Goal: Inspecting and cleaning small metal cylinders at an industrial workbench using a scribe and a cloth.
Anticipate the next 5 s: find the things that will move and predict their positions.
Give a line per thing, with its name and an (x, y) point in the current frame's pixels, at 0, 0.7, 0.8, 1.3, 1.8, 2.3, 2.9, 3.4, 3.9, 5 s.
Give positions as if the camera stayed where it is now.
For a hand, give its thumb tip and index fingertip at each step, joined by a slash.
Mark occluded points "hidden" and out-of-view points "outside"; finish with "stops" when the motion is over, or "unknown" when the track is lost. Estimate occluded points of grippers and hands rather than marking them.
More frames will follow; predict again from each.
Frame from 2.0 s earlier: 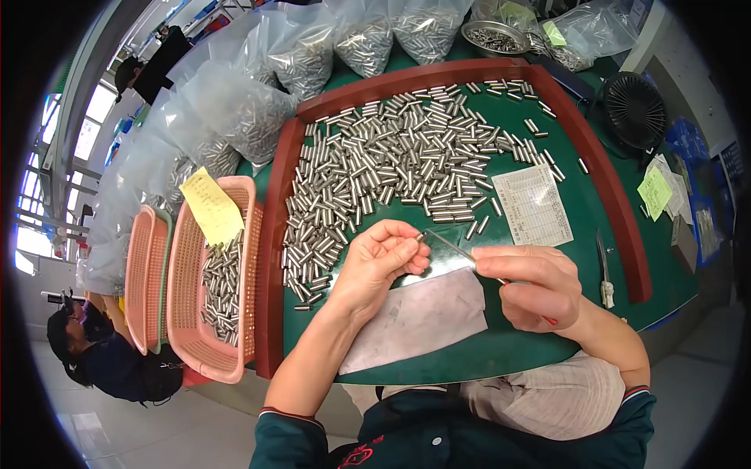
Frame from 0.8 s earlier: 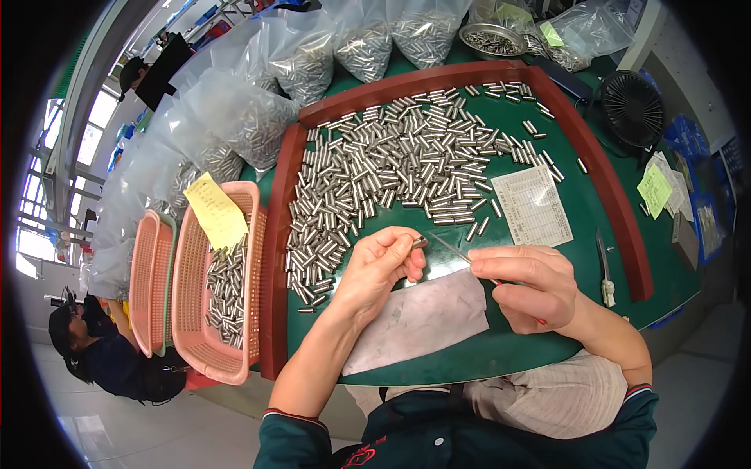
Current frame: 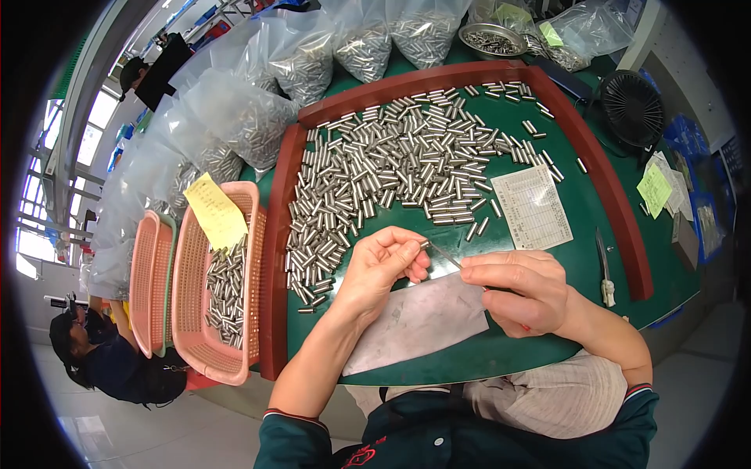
small metal cylinder: (422, 245) (422, 240) (424, 241) (410, 232) (399, 275) (402, 308) (377, 233) (376, 236) (376, 239) (379, 242)
left hand: (411, 241)/(419, 242) (410, 240)/(415, 236) (414, 241)/(419, 237) (399, 233)/(405, 230) (391, 281)/(387, 267) (397, 313)/(393, 303) (363, 234)/(371, 228) (360, 236)/(371, 230) (360, 234)/(379, 233) (376, 243)/(378, 226)
right hand: (478, 294)/(482, 295) (477, 304)/(480, 298) (480, 311)/(482, 299) (481, 320)/(492, 301) (466, 277)/(480, 272) (463, 271)/(482, 263) (467, 276)/(481, 271) (470, 276)/(483, 268) unknown

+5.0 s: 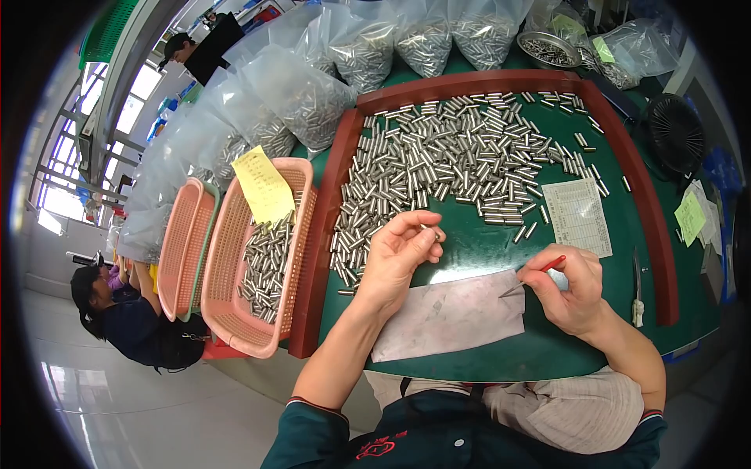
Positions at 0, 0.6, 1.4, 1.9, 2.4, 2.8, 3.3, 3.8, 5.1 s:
small metal cylinder: (431, 233) (434, 234) (438, 238) (437, 235) (434, 235) (431, 232) (420, 223) (416, 221) hidden
left hand: (428, 234)/(430, 217) (443, 242)/(428, 227) (438, 238)/(442, 229) (434, 237)/(439, 225) (428, 234)/(440, 214) (422, 230)/(432, 213) (403, 211)/(415, 229) (400, 210)/(415, 231) (417, 215)/(407, 209)

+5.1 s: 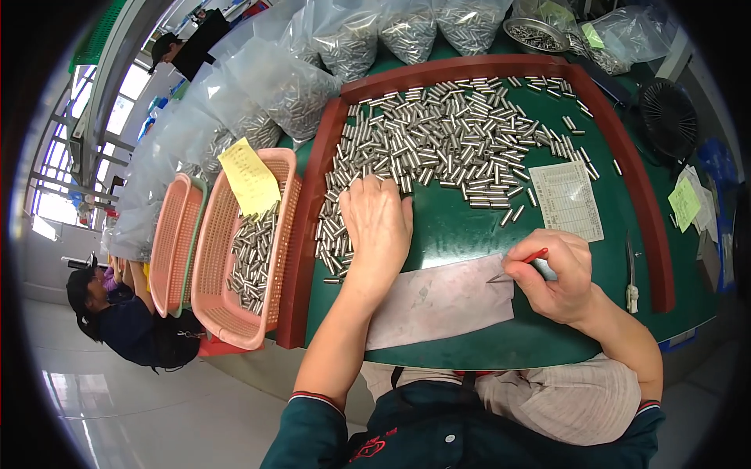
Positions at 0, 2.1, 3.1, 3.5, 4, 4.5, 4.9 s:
red-handled metal scribe: (519, 265) (518, 257) (522, 264) (491, 261) (544, 253) (528, 250) (515, 249)
small metal cylinder: hidden (462, 229) (464, 234) (446, 218) (465, 221) stops
left hand: (401, 200)/(391, 195) (460, 231)/(465, 222) (451, 234)/(453, 228) (432, 219)/(434, 214) (455, 222)/(456, 215) stops
right hand: (497, 264)/(514, 256) (499, 268)/(515, 255) (497, 279)/(520, 259) (491, 282)/(480, 262) (518, 273)/(539, 252) (509, 262)/(526, 252) (509, 257)/(506, 246)

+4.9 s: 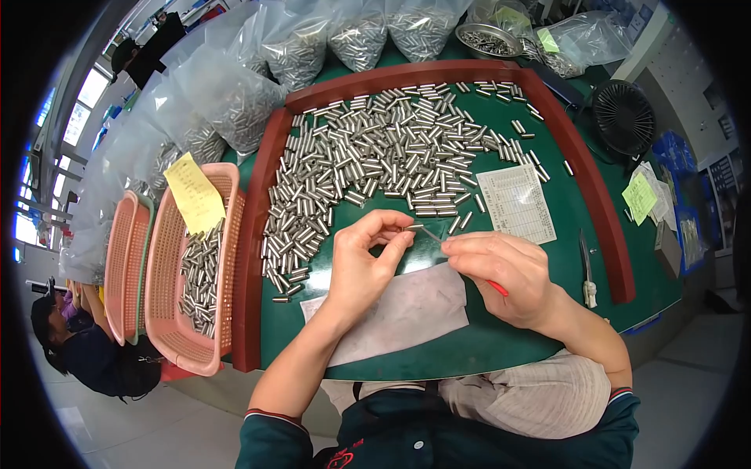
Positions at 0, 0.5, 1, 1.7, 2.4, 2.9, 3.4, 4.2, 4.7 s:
red-handled metal scribe: (465, 258) (493, 267) (484, 267) (475, 274) (480, 270) (484, 260) (482, 260) (480, 252) (472, 265)
small metal cylinder: (414, 227) (416, 237) (419, 240) (416, 239) (425, 246) (404, 226) (403, 230) stops
left hand: (405, 234)/(405, 224) (408, 243)/(408, 233) (409, 238)/(408, 243) (407, 239)/(404, 242) (416, 242)/(413, 248) (394, 225)/(394, 227) (398, 236)/(396, 224) (397, 238)/(396, 228) (389, 238)/(393, 228)
right hand: (459, 266)/(455, 256) (464, 281)/(489, 264) (461, 277)/(473, 268) (456, 282)/(466, 274) (454, 283)/(471, 264) (472, 260)/(477, 255) (469, 264)/(475, 256) (468, 253)/(476, 250) (462, 273)/(464, 270)

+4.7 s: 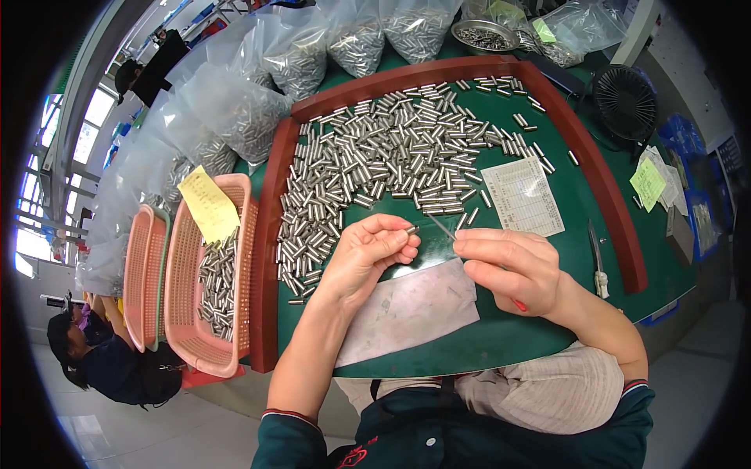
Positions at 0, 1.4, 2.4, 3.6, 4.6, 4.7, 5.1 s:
right hand: (469, 267)/(469, 264) (463, 283)/(478, 266) (459, 277)/(462, 260) (464, 278)/(470, 260) (472, 260)/(464, 252) (466, 266)/(461, 256) (456, 265)/(452, 258)

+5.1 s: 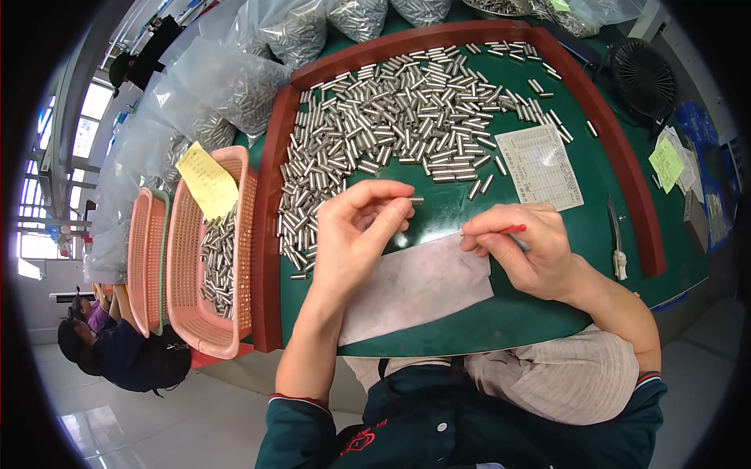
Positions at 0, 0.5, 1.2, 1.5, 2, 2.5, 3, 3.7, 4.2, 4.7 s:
red-handled metal scribe: (488, 232) (499, 223) (509, 217) (504, 223) (503, 220) (502, 217) (504, 217) (510, 206) stops
small metal cylinder: (414, 200) (390, 277) (349, 322) (345, 320) (341, 308) (339, 319) (338, 345) (354, 358) (361, 353) (362, 352)
left hand: (403, 203)/(405, 193) (393, 282)/(378, 279) (337, 331)/(340, 318) (336, 328)/(339, 316) (331, 316)/(339, 306) (328, 318)/(337, 316) (326, 338)/(335, 342) (342, 360)/(349, 357) (352, 355)/(358, 352) (352, 356)/(360, 350)
right hand: (472, 237)/(468, 229) (479, 223)/(477, 220) (492, 216)/(481, 211) (495, 221)/(482, 215) unknown

